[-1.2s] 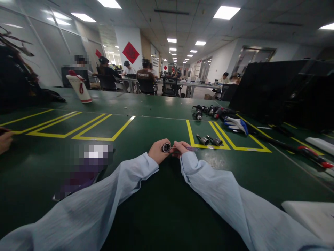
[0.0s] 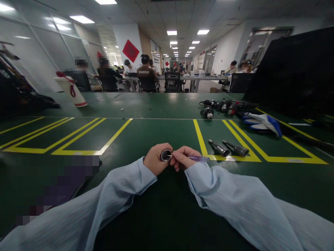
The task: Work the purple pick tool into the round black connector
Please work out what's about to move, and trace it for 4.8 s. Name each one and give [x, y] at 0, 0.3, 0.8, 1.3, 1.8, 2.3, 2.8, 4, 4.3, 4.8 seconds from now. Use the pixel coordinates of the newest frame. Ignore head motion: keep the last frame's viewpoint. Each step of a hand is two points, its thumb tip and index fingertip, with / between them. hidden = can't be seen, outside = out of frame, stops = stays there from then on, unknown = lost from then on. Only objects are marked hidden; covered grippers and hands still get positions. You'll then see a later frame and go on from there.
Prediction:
round black metal connector: [166, 155] [166, 154] [168, 159] [167, 158] [168, 159] [170, 161] [169, 160] [168, 158] [168, 160] [152, 204]
purple-handled pick tool: [192, 158] [193, 157] [196, 166] [199, 160] [200, 163] [197, 164] [198, 163] [198, 158] [198, 152] [194, 155]
left hand: [171, 156]/[171, 158] [172, 157]/[171, 157] [174, 160]/[173, 161] [174, 160]/[173, 161] [175, 161]/[173, 164] [174, 161]/[173, 165] [175, 162]/[175, 164] [175, 160]/[174, 161] [178, 163]/[174, 159] [163, 209]/[166, 210]
right hand: [174, 152]/[175, 157] [177, 152]/[175, 156] [174, 156]/[178, 166] [179, 153]/[180, 161] [179, 153]/[181, 162] [176, 155]/[180, 166] [177, 154]/[181, 165] [179, 151]/[181, 160] [190, 141]/[193, 155] [184, 143]/[191, 158]

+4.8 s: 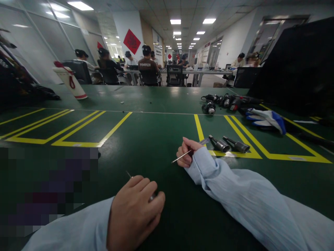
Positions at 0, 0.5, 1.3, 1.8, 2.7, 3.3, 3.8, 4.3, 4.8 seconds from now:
round black metal connector: [148, 196] [151, 205] [150, 171] [148, 203] [140, 201] [140, 207] [141, 206] stops
purple-handled pick tool: [192, 150] [190, 151] [184, 165] [182, 173] [194, 196] [187, 248] [191, 247] [189, 247] [187, 250]
left hand: [159, 201]/[162, 203] [170, 224]/[167, 207] [154, 179]/[158, 163] [151, 209]/[157, 186] [137, 218]/[144, 192] [135, 220]/[143, 203] [136, 215]/[147, 201] [137, 215]/[148, 200] [137, 212]/[150, 199]
right hand: [183, 137]/[189, 153] [180, 140]/[183, 154] [158, 167]/[169, 183] [157, 173]/[167, 197] [161, 191]/[164, 215] outside/[156, 238] outside/[158, 239] [140, 248]/[156, 237] outside/[156, 239]

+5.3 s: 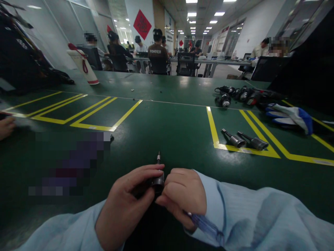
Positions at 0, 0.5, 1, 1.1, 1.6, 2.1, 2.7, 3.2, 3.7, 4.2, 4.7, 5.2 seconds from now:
round black metal connector: [158, 181] [160, 174] [160, 174] [160, 174] [163, 173] [166, 174] [164, 172] [160, 174] [159, 174] [156, 167] [158, 167] [160, 170]
purple-handled pick tool: [196, 219] [194, 180] [194, 183] [194, 184] [197, 181] [203, 163] [196, 166] [198, 178] [199, 185] [209, 182] [195, 203] [193, 206]
left hand: [154, 189]/[164, 175] [160, 183]/[166, 163] [162, 182]/[166, 165] [162, 182]/[167, 165] [165, 182]/[169, 163] [163, 184]/[173, 165] [159, 189]/[176, 176] [160, 184]/[166, 164] [159, 184]/[163, 163] [161, 178]/[160, 156] [162, 174]/[160, 159] [163, 173]/[163, 163]
right hand: [158, 202]/[166, 204] [166, 170]/[167, 185] [165, 174]/[167, 185] [165, 176]/[168, 187] [168, 169]/[171, 184] [178, 150]/[184, 171] [174, 170]/[180, 189] [169, 183]/[179, 198] [165, 188]/[177, 207] [180, 172]/[174, 178] [173, 184]/[168, 188] [173, 186]/[168, 190]

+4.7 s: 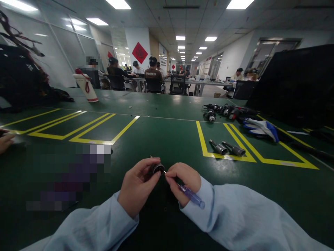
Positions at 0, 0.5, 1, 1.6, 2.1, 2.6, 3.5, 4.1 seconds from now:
purple-handled pick tool: [185, 190] [184, 194] [184, 197] [185, 199] [184, 201] [185, 201] [185, 202] [193, 172]
left hand: [161, 174]/[160, 162] [162, 172]/[162, 165] stops
right hand: [170, 178]/[166, 181] [169, 181]/[166, 184] [169, 182]/[165, 184] [169, 181]/[165, 184] [169, 182]/[165, 185] [171, 188]/[166, 190] [169, 188]/[165, 190] [178, 183]/[179, 186]

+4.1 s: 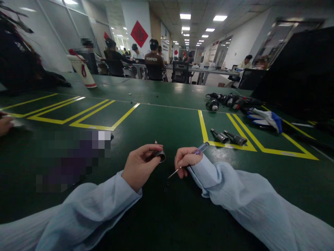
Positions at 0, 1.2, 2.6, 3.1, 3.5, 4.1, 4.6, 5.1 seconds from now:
purple-handled pick tool: [193, 155] [188, 169] [193, 160] [189, 167] [190, 188] [185, 181] [185, 187] [183, 186]
left hand: [163, 157]/[163, 150] [163, 160]/[163, 146] [161, 158]/[166, 154] [162, 160]/[166, 153] [163, 155]/[162, 143] [165, 159]/[165, 145] [165, 156]/[165, 149] [163, 157]/[164, 151]
right hand: [177, 165]/[178, 169] [171, 161]/[169, 165] [174, 170]/[176, 174] [172, 180]/[174, 181] [168, 183]/[168, 189] [172, 165]/[167, 168] [170, 168]/[166, 172] [170, 167]/[165, 171]

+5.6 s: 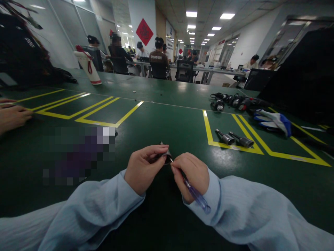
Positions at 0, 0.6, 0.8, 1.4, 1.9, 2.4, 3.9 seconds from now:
round black metal connector: [166, 156] [167, 156] [165, 155] [166, 156] [165, 154] [165, 155] [167, 135]
purple-handled pick tool: [191, 189] [189, 190] [189, 189] [189, 188] [191, 179] [189, 184] [199, 154]
left hand: [168, 157]/[170, 151] [168, 157]/[170, 152] [168, 156]/[168, 150] [168, 157]/[169, 150] [167, 155]/[168, 148] [167, 155]/[167, 149] [173, 135]/[171, 129]
right hand: [176, 169]/[171, 172] [175, 168]/[170, 171] [176, 169]/[170, 171] [175, 167]/[170, 170] [175, 165]/[171, 166] [174, 166]/[169, 168] [180, 149]/[181, 152]

